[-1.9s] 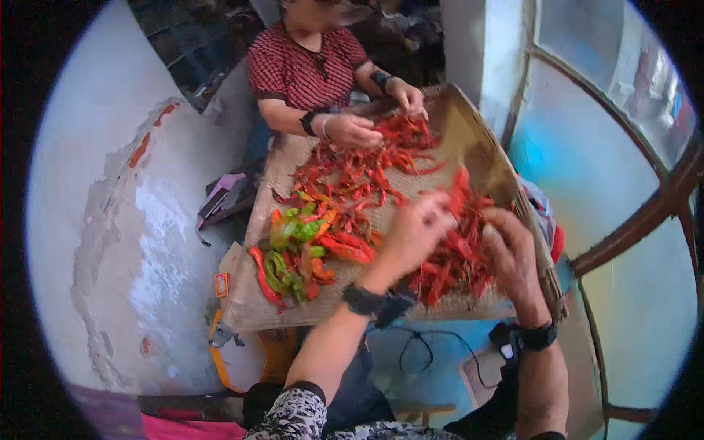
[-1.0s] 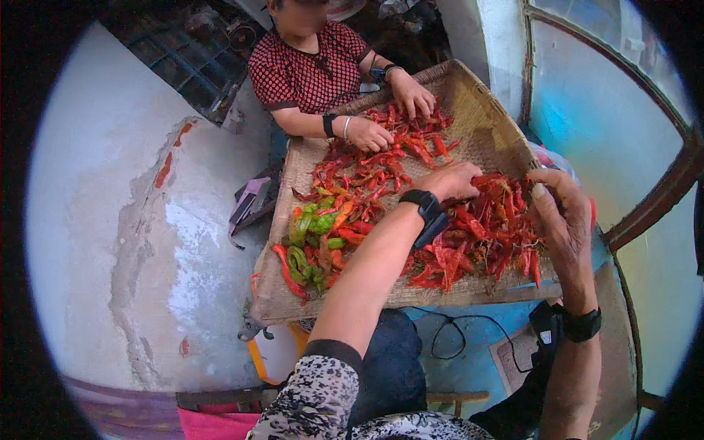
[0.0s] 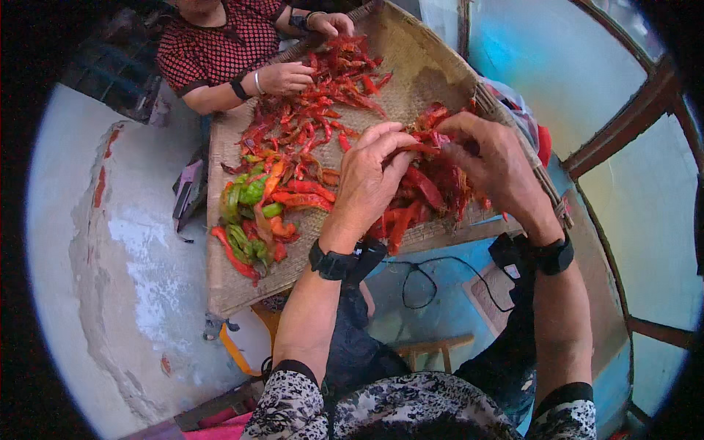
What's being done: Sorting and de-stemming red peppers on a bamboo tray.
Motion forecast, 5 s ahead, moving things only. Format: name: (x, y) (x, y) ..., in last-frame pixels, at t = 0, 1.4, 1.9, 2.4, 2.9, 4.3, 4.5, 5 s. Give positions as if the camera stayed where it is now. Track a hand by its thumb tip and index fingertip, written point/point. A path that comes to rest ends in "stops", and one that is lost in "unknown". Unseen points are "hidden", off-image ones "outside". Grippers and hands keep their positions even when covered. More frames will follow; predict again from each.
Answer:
pale red dried pepper: hidden hidden (363, 140) (332, 99) hidden hidden hidden hidden
small red pepper: hidden hidden hidden hidden hidden (398, 153) (404, 158) (363, 135)
left hand: (402, 156)/(409, 140) (388, 147)/(385, 135) (369, 135)/(365, 133) (345, 103)/(337, 92) (364, 133)/(361, 121) (389, 158)/(386, 151) (393, 154)/(388, 147) (363, 148)/(363, 144)
right hand: (448, 146)/(444, 133) (398, 244)/(395, 217) (417, 215)/(406, 204) (415, 174)/(423, 171) (439, 169)/(447, 159) (449, 161)/(453, 156) (447, 165)/(451, 160) (454, 170)/(453, 162)

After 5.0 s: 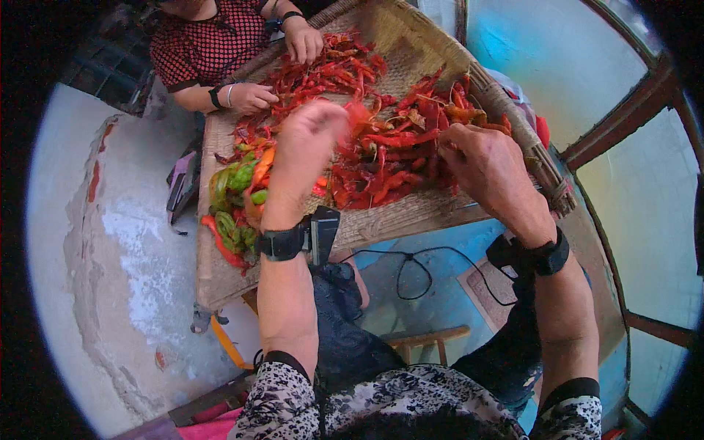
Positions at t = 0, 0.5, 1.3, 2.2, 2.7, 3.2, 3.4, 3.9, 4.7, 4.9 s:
large red pepper: (403, 140) (384, 121) (351, 90) hidden hidden hidden hidden hidden hidden hidden
short orange pepper: hidden hidden (372, 124) (372, 124) (374, 126) (394, 110) (409, 123) hidden hidden hidden
thin orange-red pepper: hidden hidden hidden hidden hidden hidden hidden (380, 130) (347, 103) (347, 109)
pinkish dark red pepper: hidden hidden hidden hidden hidden hidden hidden hidden (418, 136) (420, 113)
left hand: (355, 130)/(355, 125) (392, 139)/(389, 130) (343, 104)/(347, 99) (326, 107)/(327, 100) (365, 137)/(368, 115) (388, 132)/(388, 127) (401, 144)/(405, 137) (343, 123)/(334, 110) stops
right hand: (450, 152)/(449, 144) (443, 149)/(450, 145) (453, 142)/(455, 140) (438, 145)/(440, 137) (434, 142)/(434, 134) (416, 148)/(418, 128) (419, 157)/(422, 137) (423, 151)/(424, 131) (422, 147)/(414, 122) (420, 150)/(419, 143)

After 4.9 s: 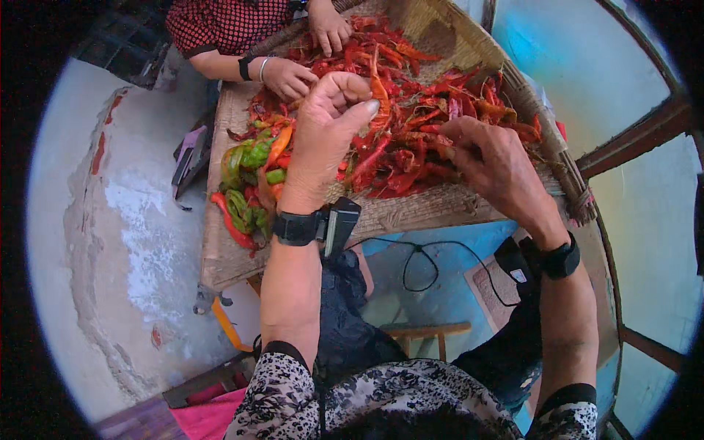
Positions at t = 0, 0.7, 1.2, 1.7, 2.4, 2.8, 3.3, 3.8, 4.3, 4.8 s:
bright orange-red pepper: hidden hidden hidden (375, 101) (424, 135) (350, 39) hidden hidden hidden hidden
slender orange-red pepper: hidden hidden hidden hidden hidden (391, 131) (409, 105) (338, 71) hidden hidden
left hand: (374, 105)/(368, 93) (444, 146)/(450, 131) (385, 125)/(368, 102) (378, 124)/(371, 105) (415, 143)/(416, 129) (348, 77)/(329, 53) (381, 118)/(378, 111) (356, 115)/(337, 84) (356, 117)/(360, 108) (387, 133)/(390, 106)
right hand: (452, 146)/(450, 138) (460, 138)/(454, 127) (466, 141)/(461, 121) (460, 143)/(455, 126) (454, 153)/(452, 137) (455, 153)/(454, 141) (449, 158)/(451, 148) (450, 161)/(443, 147) (454, 161)/(452, 150) (431, 158)/(437, 153)

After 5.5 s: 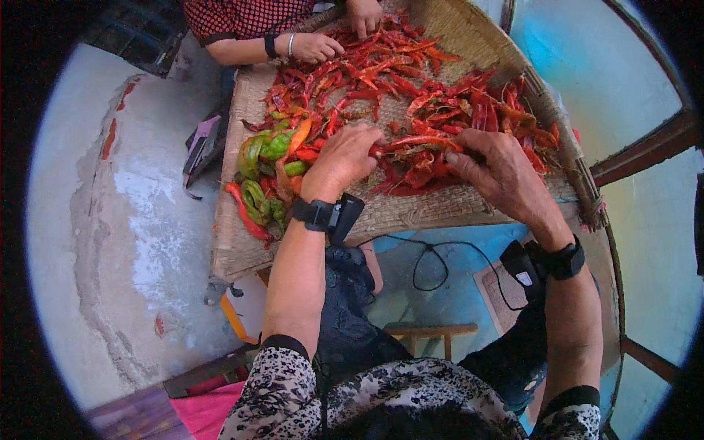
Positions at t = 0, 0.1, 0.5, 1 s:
long red pepper: (421, 142) (427, 141) (437, 134) (469, 111)
small stemmed red pepper: (376, 151) (368, 134) (404, 114) (437, 136)
left hand: (369, 154)/(382, 132) (370, 146)/(375, 126) (419, 128)/(416, 123) (448, 148)/(442, 145)
right hand: (453, 157)/(463, 155) (455, 157)/(465, 155) (455, 151)/(460, 146) (462, 134)/(453, 125)

